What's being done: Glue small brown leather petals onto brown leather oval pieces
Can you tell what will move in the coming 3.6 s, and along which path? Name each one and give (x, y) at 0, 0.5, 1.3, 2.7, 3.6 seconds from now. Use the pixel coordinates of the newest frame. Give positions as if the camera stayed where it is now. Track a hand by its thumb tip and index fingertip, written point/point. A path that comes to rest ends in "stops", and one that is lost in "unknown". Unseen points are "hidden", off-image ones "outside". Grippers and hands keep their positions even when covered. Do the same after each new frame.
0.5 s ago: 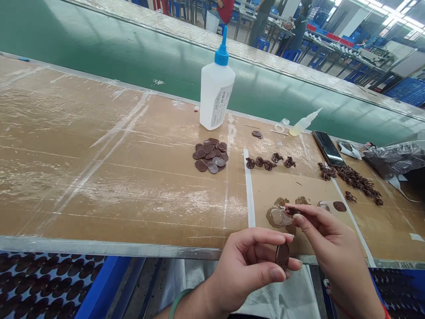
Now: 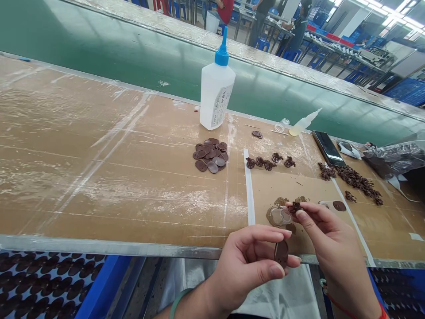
brown oval piece: (281, 253) (281, 256) (282, 252) (358, 269) (356, 265)
small brown petal ornament: (295, 208) (292, 208) (307, 207) (363, 251) (359, 264)
left hand: (288, 277)/(281, 240) (292, 282)/(285, 244) (295, 279)/(283, 240) (379, 302)/(353, 254) (384, 304)/(353, 250)
right hand: (296, 212)/(295, 206) (296, 212)/(291, 203) (312, 210)/(307, 210) (373, 253)/(357, 246) (361, 272)/(352, 265)

